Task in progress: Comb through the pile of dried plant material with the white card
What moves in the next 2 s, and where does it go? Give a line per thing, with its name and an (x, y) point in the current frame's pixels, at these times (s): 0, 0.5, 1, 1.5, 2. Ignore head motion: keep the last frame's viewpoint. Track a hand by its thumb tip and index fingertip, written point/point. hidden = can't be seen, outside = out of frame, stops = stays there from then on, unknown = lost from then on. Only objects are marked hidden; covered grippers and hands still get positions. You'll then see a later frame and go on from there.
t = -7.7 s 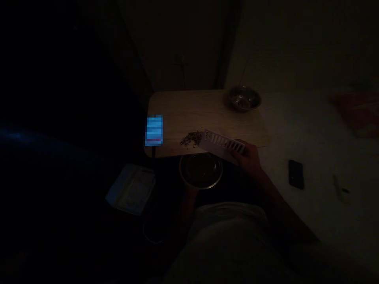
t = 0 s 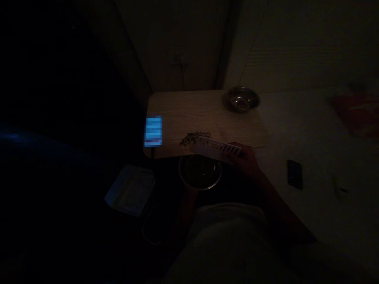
white slotted card: (217, 150) (240, 129) (239, 131) (235, 133) (243, 119)
right hand: (224, 153)/(223, 151) (246, 136)/(248, 134) (245, 137)/(245, 135) (241, 138)/(242, 136) (251, 124)/(250, 121)

